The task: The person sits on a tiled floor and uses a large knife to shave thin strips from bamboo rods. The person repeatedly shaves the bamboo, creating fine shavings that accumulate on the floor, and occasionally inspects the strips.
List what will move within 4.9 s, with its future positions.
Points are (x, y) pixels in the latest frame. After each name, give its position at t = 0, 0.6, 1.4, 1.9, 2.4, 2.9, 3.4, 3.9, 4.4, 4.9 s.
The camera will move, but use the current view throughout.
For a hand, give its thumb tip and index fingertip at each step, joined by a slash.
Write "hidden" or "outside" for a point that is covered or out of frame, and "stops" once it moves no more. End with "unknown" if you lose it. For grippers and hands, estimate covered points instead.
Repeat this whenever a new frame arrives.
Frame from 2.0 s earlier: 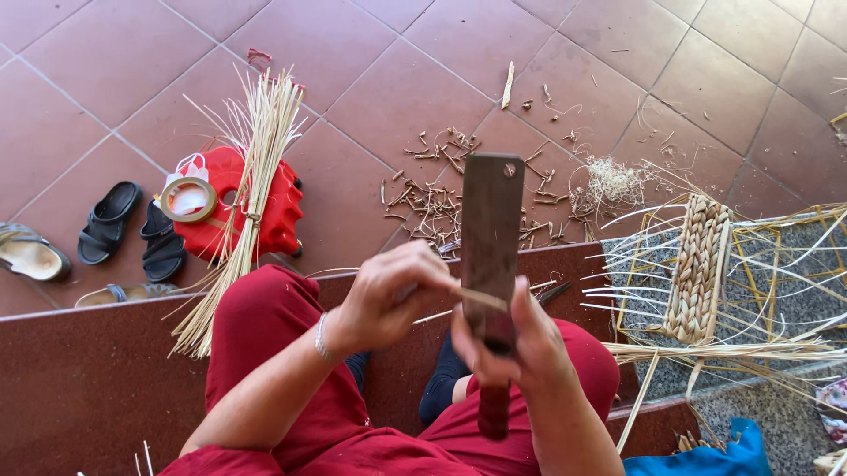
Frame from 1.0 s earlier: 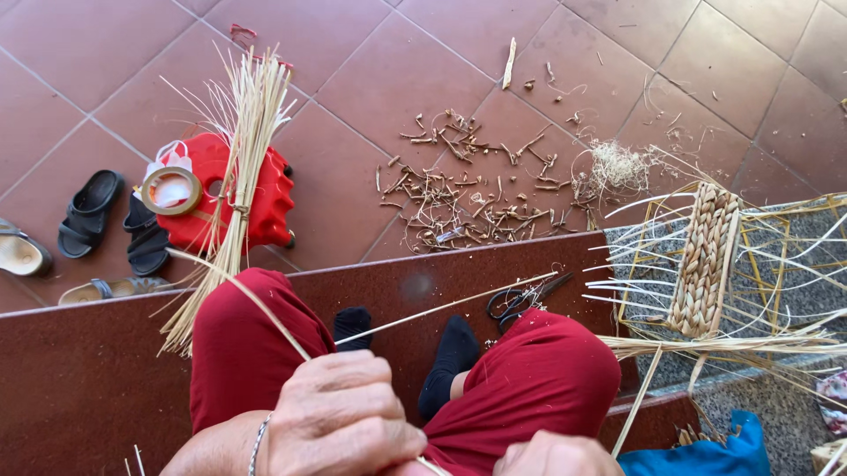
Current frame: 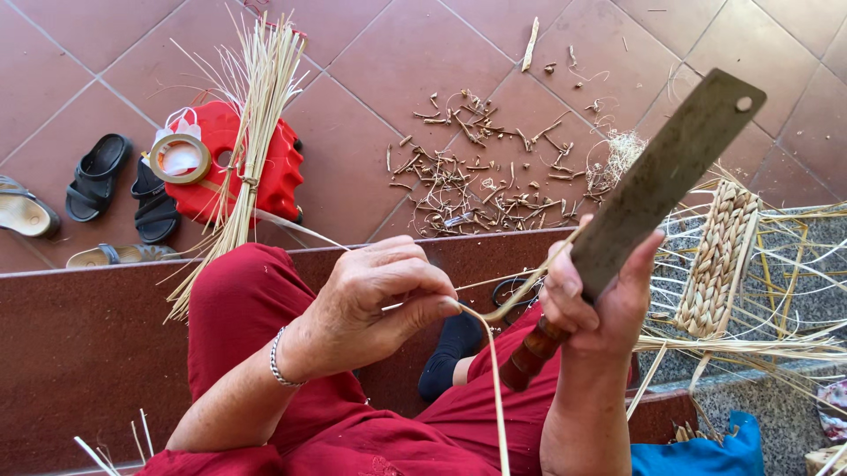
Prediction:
large cleaver knife with wooden handle: (633, 218) (630, 204) (548, 213) (532, 198) (484, 232) (494, 216) (494, 217) (512, 219) (459, 238) (452, 238)
bamboo strip that forks into two strands: (457, 305) (447, 259) (479, 234) (476, 210) (462, 220) (461, 212) (464, 203) (482, 199) stops
left hand: (454, 311)/(446, 298) (444, 264)/(443, 257) (437, 236)/(433, 228) (447, 230)/(446, 221) (448, 219)/(439, 214) (431, 216)/(434, 210) (432, 223)/(435, 218) (420, 222)/(420, 219) (427, 224)/(415, 234) (425, 226)/(421, 231)
right hand: (668, 235)/(587, 229) (670, 202)/(612, 176) (583, 222)/(510, 216) (565, 185)/(512, 192) (526, 221)/(459, 213) (524, 196)/(468, 203) (519, 180)/(479, 196) (534, 179)/(502, 193) (477, 206)/(436, 213) (467, 205)/(433, 223)

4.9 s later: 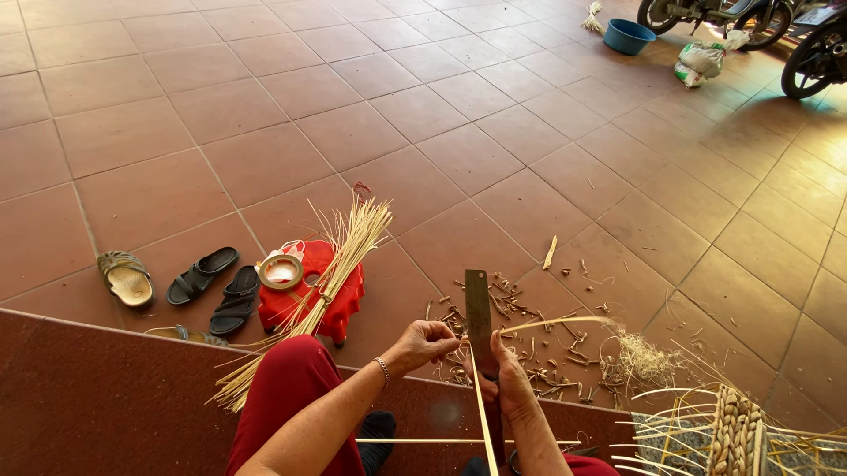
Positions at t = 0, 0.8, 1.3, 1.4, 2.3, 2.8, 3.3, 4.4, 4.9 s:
large cleaver knife with wooden handle: (483, 357) (492, 360) (461, 358) (459, 358) (461, 351) (458, 339) (467, 333) (498, 298) (513, 307)
bamboo strip that forks into two strands: (510, 329) (500, 338) (483, 337) (483, 337) (478, 334) (478, 322) (480, 307) (518, 289) (483, 258)
left hand: (459, 344)/(454, 348) (445, 355)/(442, 355) (441, 348)/(436, 351) (441, 348)/(433, 353) (432, 355)/(435, 350) (439, 346)/(436, 349) (421, 293)/(425, 307) (409, 316)/(414, 315) (397, 302)/(401, 298)
right hand: (501, 331)/(468, 341) (507, 331)/(480, 342) (475, 333)/(446, 345) (472, 334)/(444, 347) (465, 324)/(450, 343) (452, 301)/(438, 327) (472, 296)/(445, 309) (519, 283)/(479, 281) (521, 287)/(519, 276)

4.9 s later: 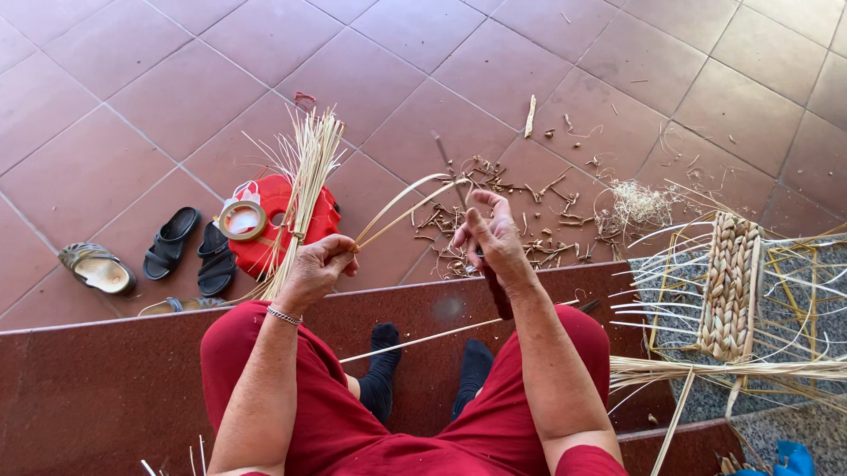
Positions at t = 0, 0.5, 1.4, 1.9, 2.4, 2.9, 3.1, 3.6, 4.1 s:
large cleaver knife with wooden handle: (472, 231) (480, 220) (446, 241) (442, 246) (432, 244) (450, 238) (483, 219) (540, 200) (531, 203)
bamboo strip that forks into two strands: (430, 185) (437, 204) (455, 206) (443, 223) (471, 209) (487, 212) (466, 217) (438, 214) (147, 275)
left hand: (353, 256)/(357, 250) (356, 257)/(360, 251) (374, 269)/(381, 262) (367, 267)/(374, 260) (379, 268)/(383, 246) (377, 257)/(383, 249) (353, 252)/(354, 245) (271, 249)/(271, 244) (75, 382)/(77, 384)
right hand: (474, 209)/(475, 194) (482, 203)/(469, 188) (462, 220)/(420, 220) (457, 222)/(423, 226) (443, 226)/(416, 225) (466, 214)/(425, 223) (505, 200)/(462, 202) (566, 192)/(519, 192) (562, 188)/(514, 194)

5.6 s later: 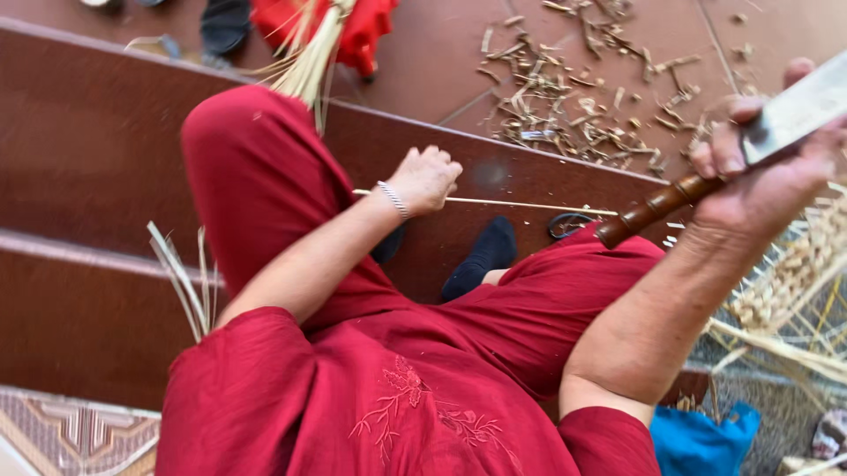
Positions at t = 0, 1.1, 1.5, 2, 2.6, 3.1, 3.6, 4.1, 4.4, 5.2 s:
large cleaver knife with wooden handle: (754, 143) (599, 134) (669, 139) (529, 170) (581, 151) (560, 154) (622, 145) (589, 137) (528, 141) (633, 139)
long thin straight bamboo strip: (476, 201) (829, 68) (824, 118) outside outside outside outside outside (686, 132) (619, 134)
left hand: (454, 190)/(452, 179) (509, 74)/(512, 72) (480, 122)/(480, 128) (499, 144)/(507, 141) (484, 150)/(487, 149) (478, 157)/(482, 156) (434, 148)/(442, 148) (409, 120)/(419, 102) (496, 124)/(491, 114) (406, 111)/(408, 112)
right hand: (846, 120)/(793, 92) (617, 140)/(618, 79) (677, 129)/(681, 92) (544, 171)/(535, 137) (587, 149)/(581, 129) (570, 149)/(568, 137) (634, 140)/(637, 129) (601, 129)/(608, 118) (543, 136)/(549, 118) (649, 137)/(657, 123)

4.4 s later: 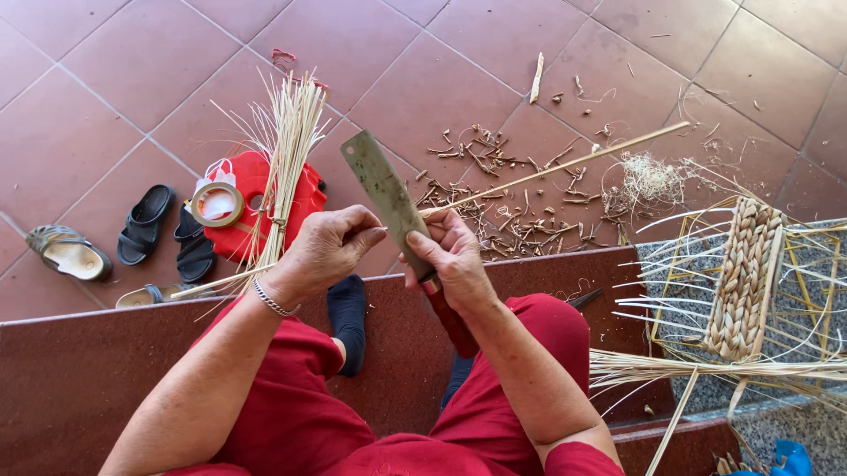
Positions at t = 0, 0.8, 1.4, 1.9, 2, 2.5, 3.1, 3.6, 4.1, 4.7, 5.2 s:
large cleaver knife with wooden handle: (412, 238) (481, 212) (516, 208) (584, 204) (578, 202) (418, 204) (468, 210) (378, 246) (409, 226) (482, 194) (360, 213)
long thin straight bamboo strip: (437, 209) (383, 224) (339, 234) (283, 217) (302, 183) (425, 180) (414, 198) (415, 189) (471, 179) (467, 183) (383, 195)
left hand: (381, 235)/(377, 230) (316, 248)/(320, 248) (268, 257)/(271, 254) (240, 248)/(241, 246) (260, 234)/(264, 232) (384, 220)/(387, 211) (341, 226)/(346, 233) (352, 230)/(362, 227) (337, 242)/(343, 247) (264, 246)/(276, 251) (312, 221)/(311, 215)
right hand: (419, 232)/(422, 218) (489, 208)/(493, 197) (524, 197)/(526, 190) (596, 192)/(593, 194) (580, 185)/(571, 181) (430, 218)/(422, 200) (469, 202)/(470, 189) (384, 239)/(379, 211) (417, 218)/(414, 206) (485, 187)/(487, 177) (367, 213)/(372, 196)

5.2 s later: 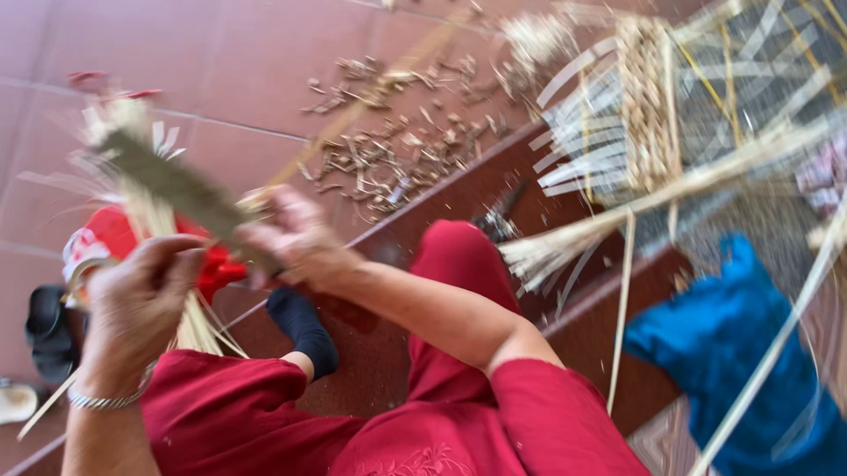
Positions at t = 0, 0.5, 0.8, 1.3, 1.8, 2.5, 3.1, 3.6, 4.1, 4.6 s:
large cleaver knife with wooden handle: (238, 231) (265, 238) (302, 172) (261, 237) (325, 181) (314, 241) (389, 205) (344, 206) (311, 243) (298, 264)
long thin straight bamboo strip: (258, 198) (254, 166) (240, 222) (186, 307) (146, 324) (150, 335) (119, 350) (63, 371) (76, 358) (96, 336)
left hand: (193, 261)/(192, 254) (160, 302)/(161, 305) (123, 318)/(123, 317) (232, 256)/(232, 250) (215, 272)/(216, 266) (221, 258)/(225, 250) (198, 271)/(201, 263) (200, 263)/(199, 251) (240, 243)/(235, 238) (248, 258)/(249, 243)
right hand: (245, 228)/(244, 206) (245, 208)/(243, 193) (318, 175)/(315, 157) (272, 227)/(270, 210) (333, 169)/(327, 156) (293, 235)/(283, 198) (371, 139)/(355, 128) (340, 180)/(299, 149) (310, 207)/(288, 261) (300, 240)/(256, 233)

